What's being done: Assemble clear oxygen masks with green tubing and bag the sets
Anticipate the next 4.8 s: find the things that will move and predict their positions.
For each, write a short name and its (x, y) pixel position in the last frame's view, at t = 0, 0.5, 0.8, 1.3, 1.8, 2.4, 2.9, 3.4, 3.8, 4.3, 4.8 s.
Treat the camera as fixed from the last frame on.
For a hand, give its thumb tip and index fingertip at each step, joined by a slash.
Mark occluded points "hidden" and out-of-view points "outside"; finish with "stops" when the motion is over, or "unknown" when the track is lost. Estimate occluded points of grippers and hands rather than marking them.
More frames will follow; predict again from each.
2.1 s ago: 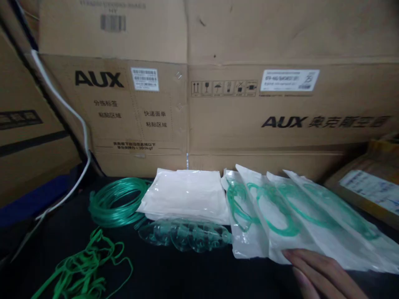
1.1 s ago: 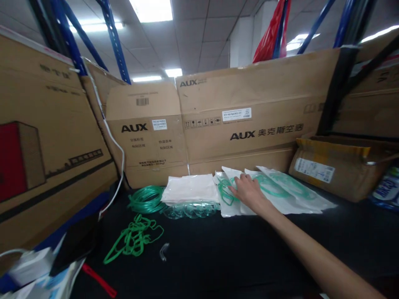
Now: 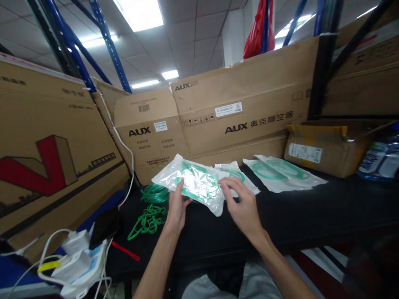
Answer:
white and clear plastic pouch: (190, 183) (197, 177) (201, 177) (188, 168) (199, 177) (196, 179) stops
coiled green tubing: (198, 184) (205, 182) (211, 182) (273, 176) (269, 182) (235, 208) (242, 212) (240, 209) (238, 211) (242, 215) (249, 221)
clear oxygen mask: (186, 172) (193, 167) (201, 169) (233, 180) (233, 185) (213, 222) (211, 221) (210, 225) (210, 223) (208, 221) (211, 216)
green elastic strap: hidden hidden hidden (229, 179) (229, 180) (204, 218) (208, 223) (209, 222) (207, 222) (206, 222) (209, 213)
left hand: (185, 179)/(185, 176) (182, 173)/(192, 175) (187, 172)/(197, 177) (178, 171)/(181, 171) (193, 179)/(192, 175) (212, 181)/(201, 175) (220, 229)/(222, 214) (217, 239)/(215, 219) (224, 235)/(222, 225) (219, 226)/(216, 209) (221, 218)/(216, 205)
right hand: (220, 186)/(216, 187) (224, 191)/(224, 194) (224, 190)/(223, 194) (281, 175)/(282, 183) (288, 185)/(288, 195) (251, 202)/(252, 214) (255, 193)/(255, 187) (223, 235)/(224, 234) (227, 228)/(226, 233) (240, 225)/(234, 218) (263, 235)/(258, 234)

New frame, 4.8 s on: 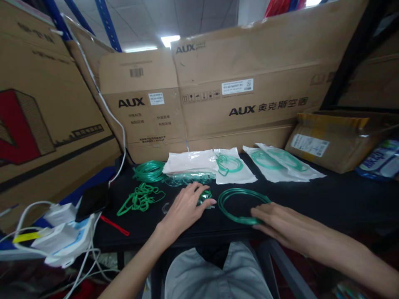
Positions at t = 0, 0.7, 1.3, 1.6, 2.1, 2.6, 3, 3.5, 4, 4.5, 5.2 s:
coiled green tubing: (243, 206) (147, 149) (150, 169) stops
clear oxygen mask: (205, 199) (206, 205) (204, 203) (203, 198) (199, 187) (213, 191) (223, 193) (222, 196) (222, 197) (222, 199) (251, 186)
green elastic strap: (203, 196) (184, 198) (202, 202) (202, 197) (197, 198) (209, 200) (208, 192) (213, 196) (211, 198) (212, 202) (206, 196)
small metal nose clip: hidden hidden hidden hidden (196, 183) (214, 186) (221, 185) (221, 191) (222, 194) (221, 196) hidden
left hand: (216, 201)/(212, 188) (215, 207)/(214, 194) (199, 194)/(203, 189) (198, 195)/(199, 198) (195, 187)/(199, 185) (204, 193)/(206, 188) (200, 194)/(202, 197) (211, 197)/(213, 185) (215, 199)/(213, 197) (215, 199)/(213, 196) (201, 194)/(204, 195)
right hand: (256, 221)/(251, 219) (149, 153)/(152, 151) (193, 186)/(192, 188) (209, 212)/(201, 194) (198, 188)/(195, 181) (215, 189)/(212, 188) (218, 193)/(221, 191) (221, 199)/(218, 193) (220, 206)/(219, 195) (219, 207)/(218, 196) (248, 185)/(248, 184)

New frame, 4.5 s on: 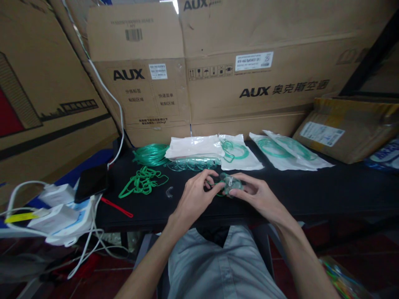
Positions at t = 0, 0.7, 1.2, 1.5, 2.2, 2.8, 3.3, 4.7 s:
clear oxygen mask: (231, 184) (262, 172) (247, 177) (248, 175) (219, 184) (215, 184) (220, 182) (220, 182)
green elastic strap: (219, 188) (212, 182) (215, 188) (188, 160) (147, 179) stops
small metal nose clip: (230, 181) hidden hidden hidden (214, 184) (211, 184) (214, 182) (216, 179)
left hand: (223, 184)/(220, 181) (208, 180)/(210, 180) (218, 192)/(217, 191) (186, 167)/(185, 167) (214, 178)/(214, 188) (215, 180)/(219, 182) (214, 182)/(220, 179) (214, 179)/(214, 179)
right hand: (230, 192)/(226, 181) (260, 171)/(259, 171) (245, 176)/(242, 174) (246, 176)/(241, 174) (220, 189)/(216, 179) (217, 190)/(214, 174) (218, 183)/(216, 173) (218, 178)/(216, 174)

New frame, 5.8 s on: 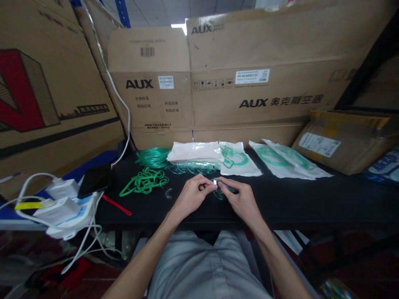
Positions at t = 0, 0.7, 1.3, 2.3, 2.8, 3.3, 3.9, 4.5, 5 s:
clear oxygen mask: (219, 188) (220, 188) (222, 187) (223, 188) (229, 181) (238, 157) (222, 163) (213, 167) (215, 166)
small metal nose clip: (215, 182) (214, 184) (215, 189) (186, 181) (173, 191) stops
left hand: (217, 186)/(217, 189) (216, 187)/(216, 179) (218, 194)/(218, 186) (191, 185)/(189, 182) (182, 195)/(184, 180) (235, 186)/(234, 177) (210, 165)/(213, 160) stops
right hand: (220, 184)/(215, 180) (215, 181)/(214, 187) (221, 189)/(218, 183) (224, 186)/(220, 184) (230, 180)/(227, 175) (233, 157)/(236, 153) (225, 163)/(223, 160) (220, 167)/(217, 164) (228, 166)/(220, 158)

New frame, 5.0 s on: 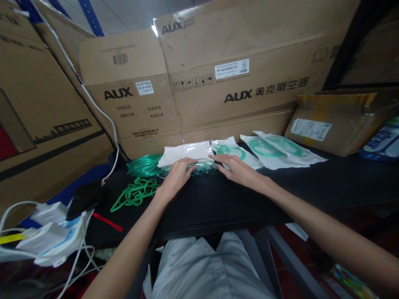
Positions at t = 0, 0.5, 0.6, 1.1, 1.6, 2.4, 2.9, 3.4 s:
white and clear plastic pouch: (236, 153) (233, 155) (236, 154) (245, 155) (251, 129) (201, 132) (193, 151) (192, 151)
oxygen mask with green tubing and strap: (231, 151) (231, 154) (233, 153) (244, 153) (250, 125) (246, 150) (285, 155) (248, 169)
left hand: (196, 166)/(200, 161) (231, 174)/(233, 173) (230, 169)/(232, 172) (233, 149)/(238, 153) (237, 138)/(239, 133) (173, 128)/(180, 131) (178, 153)/(174, 146) (194, 153)/(186, 151)
right hand: (217, 165)/(208, 158) (247, 162)/(244, 164) (250, 153)/(246, 154) (263, 160)/(259, 160) (264, 150)/(262, 144) (260, 158)/(259, 160) (299, 166)/(297, 167) (261, 180)/(258, 186)

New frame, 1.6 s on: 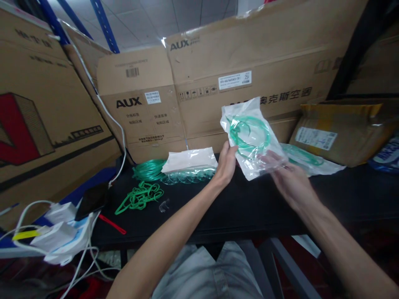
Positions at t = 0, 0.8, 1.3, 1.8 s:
white and clear plastic pouch: (252, 138) (205, 140) (197, 158) (197, 156)
oxygen mask with green tubing and strap: (249, 136) (246, 160) (285, 165) (248, 176)
left hand: (238, 146)/(241, 142) (177, 136)/(184, 138) (182, 159)/(178, 152) (198, 159)/(189, 158)
right hand: (266, 159)/(264, 153) (261, 167)/(260, 169) (302, 176)/(299, 177) (262, 189)/(259, 195)

